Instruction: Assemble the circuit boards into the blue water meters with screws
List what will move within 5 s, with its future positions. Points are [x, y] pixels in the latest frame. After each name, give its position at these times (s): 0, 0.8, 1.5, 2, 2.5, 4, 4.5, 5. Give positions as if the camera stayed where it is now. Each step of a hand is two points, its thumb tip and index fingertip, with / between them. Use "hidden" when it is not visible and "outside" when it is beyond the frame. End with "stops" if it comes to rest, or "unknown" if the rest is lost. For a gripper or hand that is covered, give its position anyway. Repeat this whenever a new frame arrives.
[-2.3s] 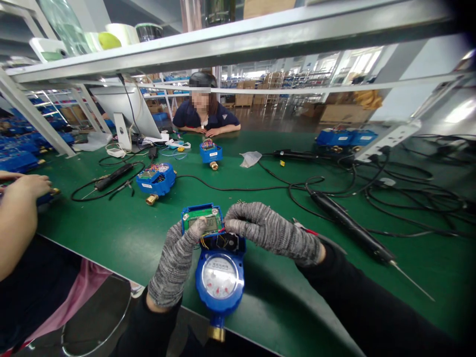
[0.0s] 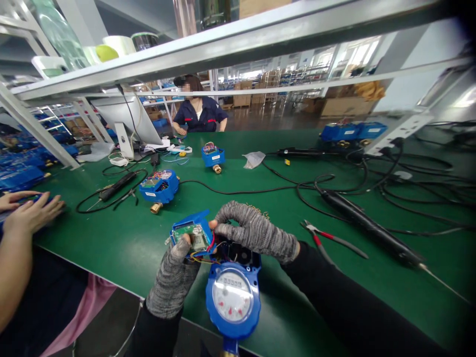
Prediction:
LCD circuit board in blue holder: [193, 235] [203, 234] [210, 240] [223, 236] [241, 230] [248, 228] [251, 229] [247, 235]
left hand: [194, 233]/[208, 227] [207, 244]/[205, 233] [224, 247]/[219, 244] [235, 244]/[234, 238] [231, 249]/[247, 225] [230, 241]/[222, 247] [228, 247]/[225, 253] [233, 256]/[235, 252]
right hand: [217, 227]/[217, 225] [241, 257]/[238, 244] [237, 252]/[231, 241] [238, 246]/[232, 240] [253, 240]/[247, 241] [259, 234]/[253, 243] [263, 236]/[253, 232] [260, 237]/[253, 242]

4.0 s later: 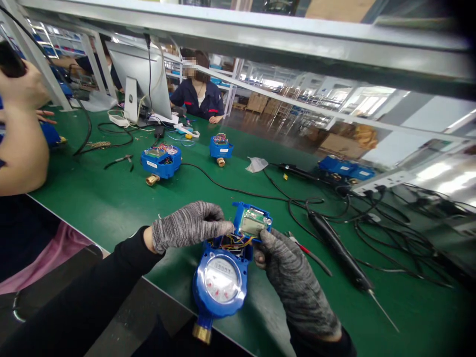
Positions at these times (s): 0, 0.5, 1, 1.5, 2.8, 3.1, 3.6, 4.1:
blue water meter with round dial: [222, 275] [225, 275] [226, 278] [232, 283] [235, 277] [242, 278] [245, 280] [246, 279]
left hand: [238, 229]/[224, 233] [233, 234]/[226, 239] [243, 243]/[239, 240] [242, 238]/[238, 243] [207, 219]/[218, 223] [210, 232]/[206, 219] [248, 246]/[238, 234] [238, 235]/[237, 233]
right hand: [263, 230]/[254, 237] [267, 233]/[255, 228] [265, 233]/[254, 236] [257, 233]/[245, 235] [260, 223]/[257, 243] [261, 236]/[255, 235] [276, 232]/[260, 229] [272, 239]/[260, 231]

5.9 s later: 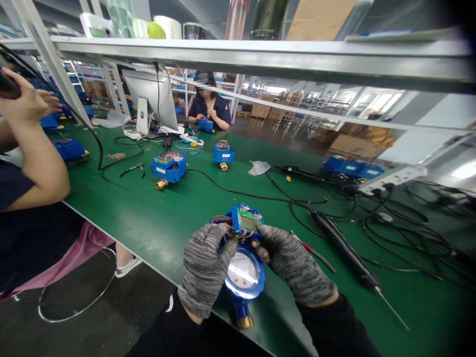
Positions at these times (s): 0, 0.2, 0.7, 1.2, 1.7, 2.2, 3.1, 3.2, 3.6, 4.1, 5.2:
LCD circuit board in blue holder: [248, 220] [246, 220] [244, 221] [242, 224] [243, 226] [240, 228] [237, 228] [237, 228] [234, 228] stops
left hand: [231, 237]/[228, 228] [230, 236]/[227, 231] [227, 236]/[226, 231] [229, 236]/[229, 231] [228, 236]/[225, 233] [226, 235]/[224, 232] [231, 243]/[221, 230] [230, 240]/[220, 229] [228, 240]/[221, 228] [228, 239]/[221, 226] [225, 238]/[217, 228]
right hand: [259, 225]/[253, 233] [256, 241]/[254, 233] [252, 250]/[252, 229] [255, 245]/[250, 233] [257, 250]/[252, 237] [255, 247]/[248, 237] [252, 247]/[246, 236] [252, 250]/[248, 235] [251, 227]/[251, 247] [251, 224]/[251, 248] [248, 229]/[242, 240]

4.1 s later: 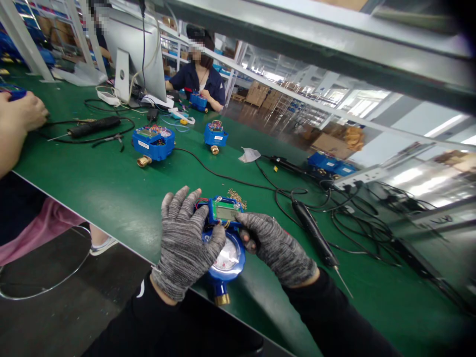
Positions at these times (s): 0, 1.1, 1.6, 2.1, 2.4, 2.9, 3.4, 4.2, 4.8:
LCD circuit board in blue holder: [226, 212] [224, 210] [223, 210] [223, 209] [224, 210] [224, 210] [223, 210] [230, 209] [236, 212]
left hand: [217, 224]/[211, 210] [215, 222]/[206, 213] [210, 220]/[205, 209] [224, 231]/[223, 215] [228, 227]/[232, 214] [219, 226]/[216, 224] [218, 230]/[216, 229] [210, 222]/[209, 225] [219, 221]/[218, 225]
right hand: [245, 210]/[242, 234] [240, 214]/[232, 225] [240, 211]/[236, 231] [241, 211]/[233, 229] [241, 213]/[228, 223] [243, 211]/[234, 224] [239, 214]/[234, 223] [235, 220]/[231, 228] [240, 227]/[239, 228]

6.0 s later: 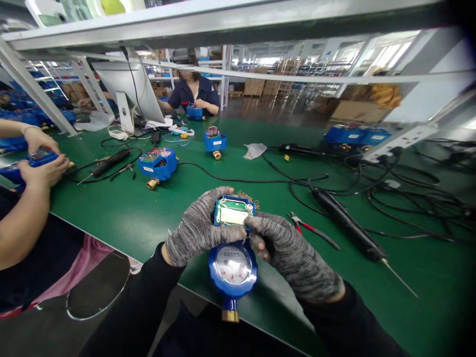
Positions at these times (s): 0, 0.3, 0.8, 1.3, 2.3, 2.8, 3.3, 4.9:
left hand: [245, 235]/[230, 190] [245, 240]/[229, 198] [228, 243]/[223, 194] [219, 229]/[218, 201] [222, 224]/[226, 195] [221, 228]/[220, 197] [234, 235]/[227, 196] [244, 239]/[233, 205]
right hand: [252, 217]/[259, 248] [250, 224]/[251, 244] [252, 237]/[245, 226] [252, 228]/[246, 232] [247, 216]/[256, 245] unknown

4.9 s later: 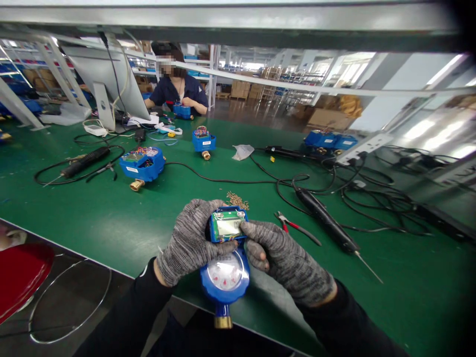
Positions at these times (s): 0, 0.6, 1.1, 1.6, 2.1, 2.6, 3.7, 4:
blue water meter with round dial: [225, 267] [222, 266] [221, 267] [221, 264] [218, 264] [217, 266] [220, 264] [214, 263]
left hand: [236, 242]/[225, 207] [235, 239]/[224, 199] [236, 238]/[224, 198] [227, 235]/[220, 206] [222, 233]/[216, 207] [216, 229]/[213, 208] [202, 221]/[203, 217] [204, 231]/[205, 226]
right hand: [246, 227]/[251, 252] [241, 220]/[254, 251] [246, 236]/[253, 245] [242, 233]/[252, 254] [231, 248]/[236, 200] [207, 252]/[216, 208] [220, 242]/[229, 208] [223, 237]/[230, 206]

